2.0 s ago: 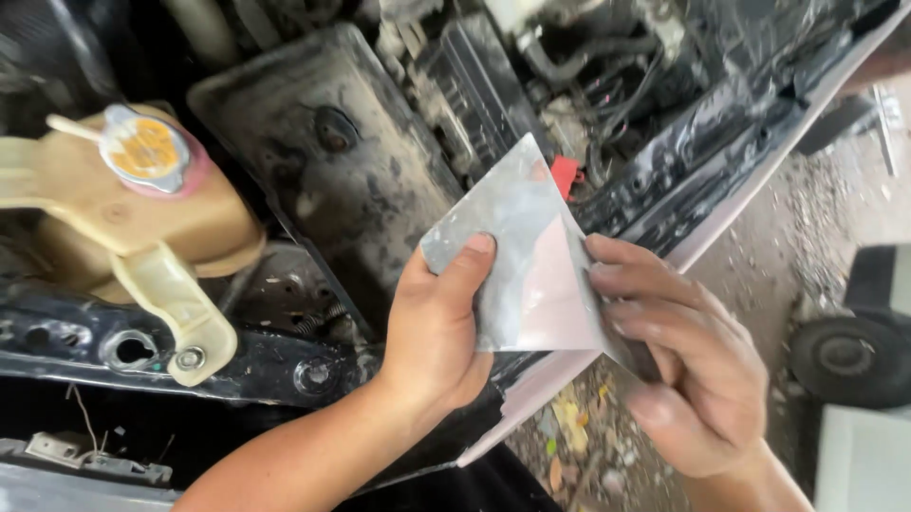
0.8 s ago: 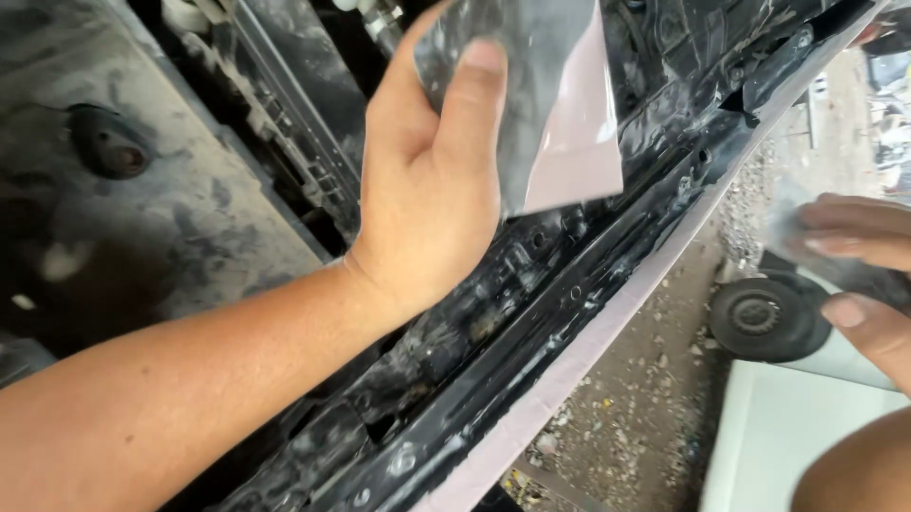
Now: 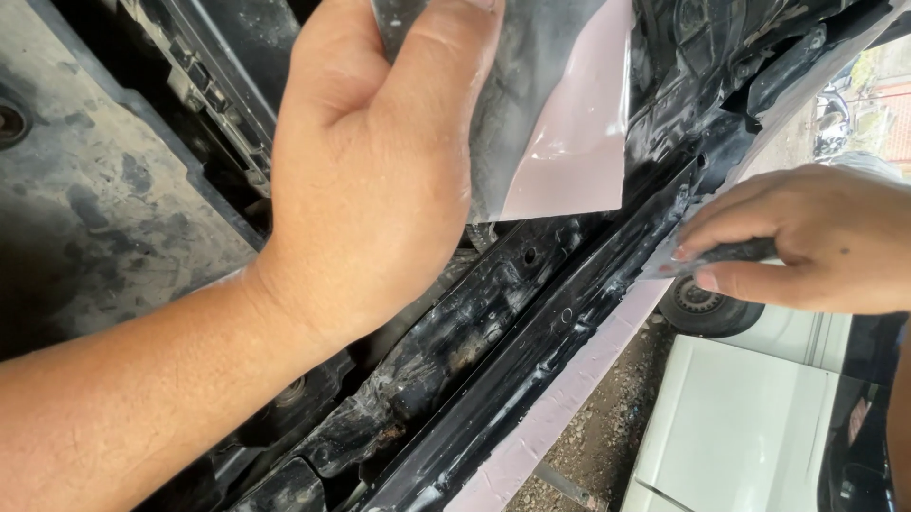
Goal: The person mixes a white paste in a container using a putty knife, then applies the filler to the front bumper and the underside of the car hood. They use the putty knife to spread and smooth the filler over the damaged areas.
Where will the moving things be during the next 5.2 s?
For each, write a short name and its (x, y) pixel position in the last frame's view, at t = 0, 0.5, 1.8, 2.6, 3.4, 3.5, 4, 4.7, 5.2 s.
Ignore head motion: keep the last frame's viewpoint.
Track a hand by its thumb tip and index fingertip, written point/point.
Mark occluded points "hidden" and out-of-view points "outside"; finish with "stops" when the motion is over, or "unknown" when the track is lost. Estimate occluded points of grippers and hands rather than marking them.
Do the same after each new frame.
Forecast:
large metal plate with pink filler: (538, 92) (556, 88) (562, 85) (573, 85) (606, 100) (617, 98) (657, 94) (759, 92) (726, 32)
small steel putty spreader: (707, 253) (760, 200) (822, 155) (794, 196) (759, 223) (783, 235) (717, 251) (726, 279) (840, 270)
left hand: (468, 6)/(498, 29) (466, 36)/(517, 62) (467, 20)/(538, 72) (473, 24)/(535, 59) (538, 20)/(591, 105) (554, 8)/(601, 104) (587, 37)/(636, 65) (687, 37)/(723, 76) (832, 8)/(828, 121)
right hand: (708, 282)/(691, 254) (757, 229)/(738, 199) (800, 231)/(769, 200) (788, 231)/(758, 198) (760, 260)/(743, 227) (783, 264)/(759, 230) (716, 282)/(708, 252) (719, 311)/(705, 270) (822, 316)/(788, 270)

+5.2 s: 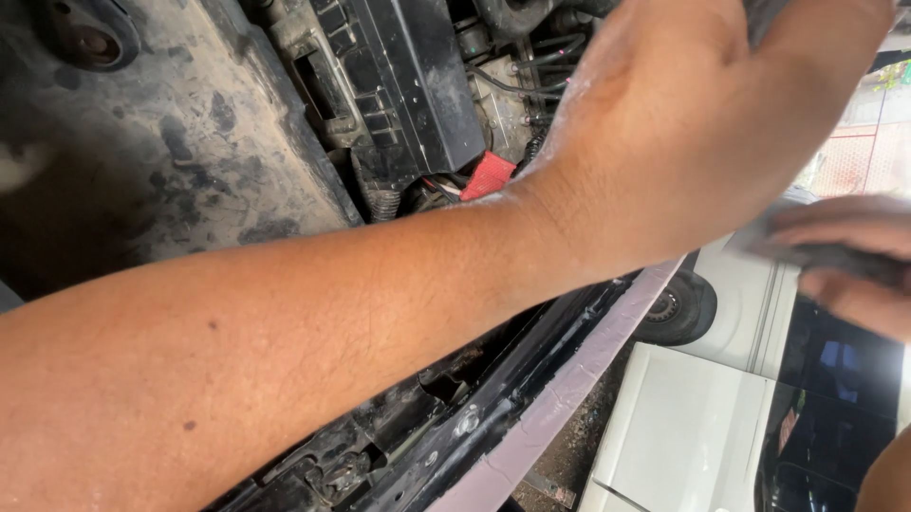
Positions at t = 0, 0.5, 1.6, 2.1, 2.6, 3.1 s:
large metal plate with pink filler: (769, 17) outside outside hidden outside hidden
small steel putty spreader: (804, 249) outside (756, 437) outside outside hidden
left hand: (847, 1)/(835, 86) outside outside unknown
right hand: (788, 287)/(763, 249) outside (738, 474)/(761, 440) outside outside unknown

